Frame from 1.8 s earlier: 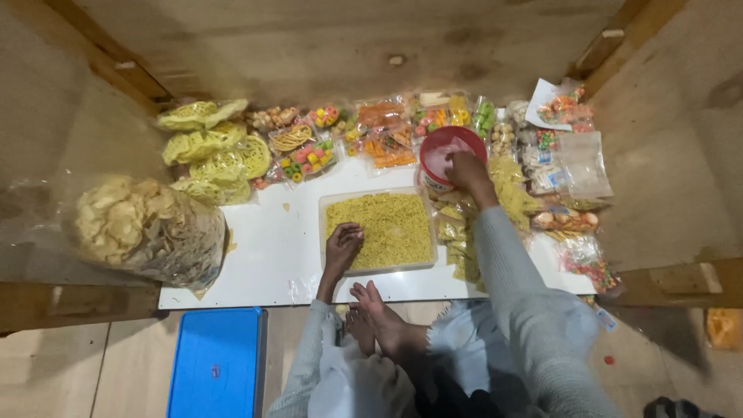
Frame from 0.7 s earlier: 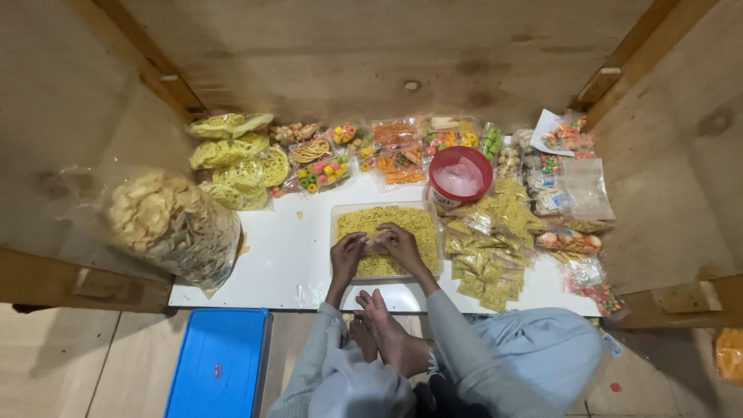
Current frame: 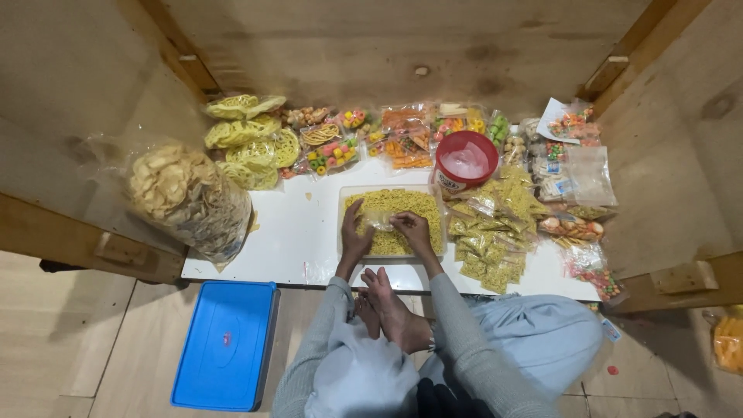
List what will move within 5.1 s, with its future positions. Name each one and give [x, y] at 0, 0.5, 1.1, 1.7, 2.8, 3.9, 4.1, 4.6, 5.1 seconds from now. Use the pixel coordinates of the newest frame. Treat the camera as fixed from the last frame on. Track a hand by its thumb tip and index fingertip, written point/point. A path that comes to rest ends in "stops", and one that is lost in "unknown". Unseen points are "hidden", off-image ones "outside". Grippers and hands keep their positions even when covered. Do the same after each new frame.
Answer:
small clear plastic bag: [378, 221] [381, 230] [381, 228] [382, 228] [381, 230] [380, 231] [380, 230] [360, 224] [364, 228]
clear plastic spoon: hidden hidden hidden hidden hidden hidden hidden [399, 235] [414, 235]
left hand: [373, 227]/[363, 200] [392, 234]/[387, 215] [389, 240]/[385, 216] [391, 243]/[387, 215] [385, 235]/[386, 217] [388, 240]/[387, 219] [383, 237]/[382, 219] [370, 219]/[360, 209] [380, 229]/[368, 214]
right hand: [388, 221]/[391, 218] [387, 227]/[387, 226] [388, 227]/[389, 219] [390, 226]/[389, 221] [384, 227]/[380, 224] [383, 234]/[382, 228] [386, 227]/[384, 225] [398, 235]/[398, 230] [418, 236]/[418, 235]

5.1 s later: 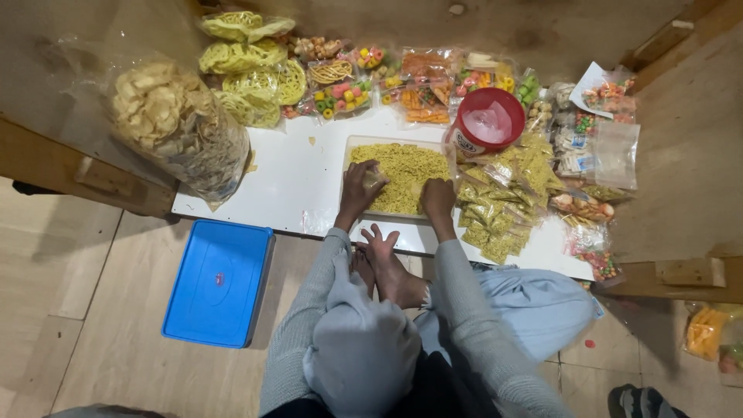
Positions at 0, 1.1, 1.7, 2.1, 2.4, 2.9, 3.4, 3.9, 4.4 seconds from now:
clear plastic spoon: [423, 192] [402, 179] [400, 177] [397, 178] [416, 175] [406, 180] [408, 176] [405, 175] [395, 177]
right hand: [427, 193]/[427, 192] [413, 172]/[411, 172] [412, 171]/[409, 171] [408, 174]/[404, 173] [426, 169]/[424, 167] [415, 176]/[408, 176] [420, 173]/[413, 172] [419, 169]/[414, 167] [404, 172]/[401, 172]

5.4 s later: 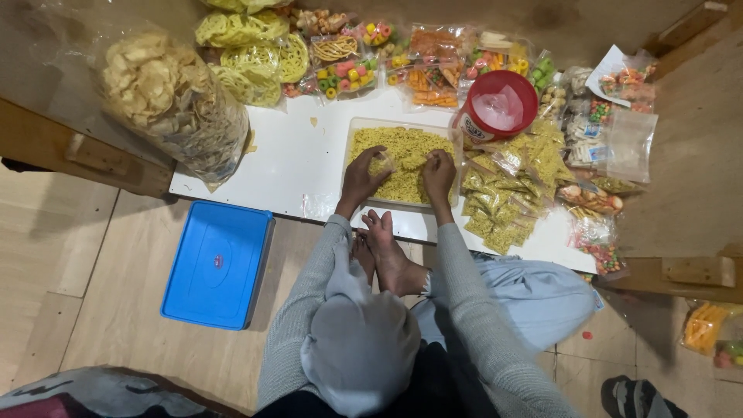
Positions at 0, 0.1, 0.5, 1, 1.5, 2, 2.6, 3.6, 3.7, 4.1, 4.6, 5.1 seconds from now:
small clear plastic bag: [380, 164] [380, 165] [383, 167] [381, 163] [364, 155] [368, 155] [393, 169] [394, 176] [394, 177] [395, 174] [395, 163] [471, 153]
left hand: [392, 174]/[385, 150] [393, 174]/[385, 150] [393, 176]/[388, 153] [393, 170]/[389, 152] [362, 143]/[368, 136] [366, 142]/[365, 145] [382, 150]/[382, 156] [386, 168]/[389, 167] [389, 170]/[389, 168] stops
right hand: [431, 155]/[427, 157] [432, 155]/[428, 157] [430, 151]/[423, 153] [424, 151]/[418, 152] [434, 150]/[425, 151] [428, 157]/[423, 156] [417, 159]/[414, 158] [401, 167]/[399, 168] [402, 168]/[399, 169] [400, 167]/[399, 167] [397, 172]/[401, 165] [464, 153]/[488, 142]

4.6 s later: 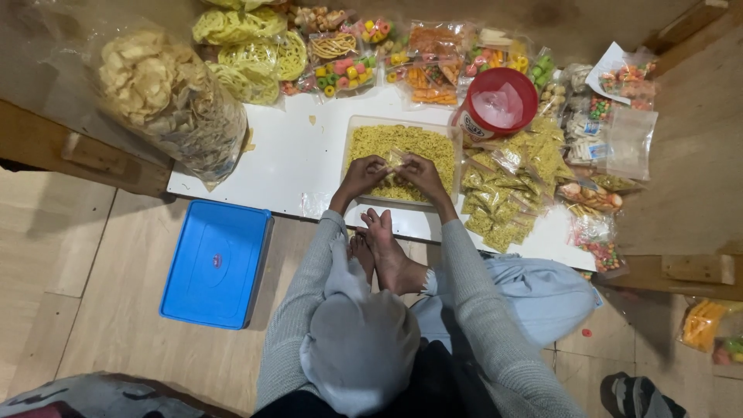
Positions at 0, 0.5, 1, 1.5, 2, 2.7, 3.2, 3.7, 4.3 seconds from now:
small clear plastic bag: [394, 161] [469, 150] [530, 150] hidden hidden hidden hidden hidden hidden
small clear plastic bag: hidden hidden hidden [494, 99] [491, 102] [391, 162] [389, 155] [384, 153] [389, 169]
left hand: [392, 174]/[389, 168] [391, 172]/[390, 167] [364, 157]/[368, 141] [366, 165]/[363, 132] [368, 169]/[368, 137] [381, 159]/[380, 159] [371, 154]/[371, 150] [361, 154]/[371, 140] [392, 178]/[394, 142]
right hand: [395, 171]/[399, 163] [461, 151]/[486, 140] [525, 146]/[526, 142] [487, 110]/[513, 100] [506, 83]/[504, 83] [405, 161]/[399, 151] [410, 160]/[408, 152] [405, 164]/[398, 158] [397, 170]/[390, 167]

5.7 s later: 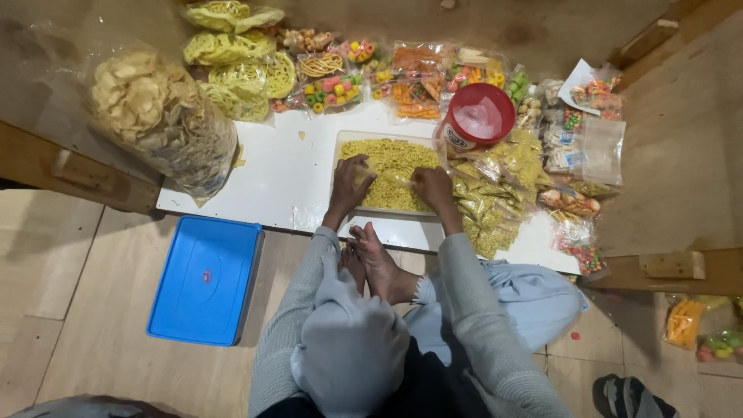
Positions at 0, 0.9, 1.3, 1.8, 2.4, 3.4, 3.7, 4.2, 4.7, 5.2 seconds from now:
clear plastic spoon: [403, 181] [413, 178] [389, 184] [401, 170] [385, 171] [388, 180] [393, 177] [400, 167] [380, 166] [419, 164]
left hand: [378, 174]/[368, 157] [380, 182]/[362, 154] [380, 185]/[367, 156] [380, 191]/[375, 161] [385, 190]/[376, 163] [377, 180]/[363, 151] [378, 179]/[363, 149] [382, 186]/[369, 153] [382, 188]/[372, 156] [368, 171]/[358, 159]
right hand: [413, 184]/[413, 181] [420, 178]/[420, 171] [393, 182]/[391, 181] [417, 163]/[409, 163] [389, 167]/[385, 171] [390, 178]/[389, 179] [400, 170]/[397, 170] [417, 161]/[410, 160] [383, 164]/[379, 164] [428, 157]/[426, 155]

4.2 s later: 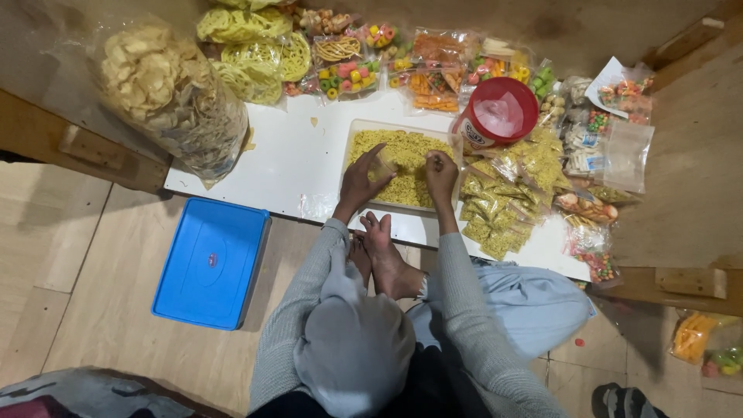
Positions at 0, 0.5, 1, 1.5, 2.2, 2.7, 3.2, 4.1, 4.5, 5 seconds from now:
small clear plastic bag: [380, 168] [385, 164] [369, 161] [369, 163] [374, 169] [380, 167] [379, 166] [366, 156] [379, 172] [390, 179]
clear plastic spoon: [416, 159] [397, 158] [435, 158] [403, 172] [422, 156] [398, 156] [408, 152] [421, 162] hidden hidden
left hand: [396, 178]/[386, 143] [396, 180]/[388, 147] [383, 161]/[374, 149] [388, 164]/[369, 150] [394, 172]/[379, 154] [394, 176]/[380, 155] [393, 176]/[380, 154] [381, 162]/[363, 142] [377, 158]/[384, 155] [385, 163]/[390, 166]
right hand: [433, 154]/[427, 153] [399, 155]/[395, 156] [446, 150]/[444, 149] [408, 171]/[404, 172] [436, 153]/[427, 153] [411, 147]/[405, 153] [430, 144]/[420, 148] [435, 158]/[430, 158] [413, 160]/[415, 156] [397, 167]/[396, 168]

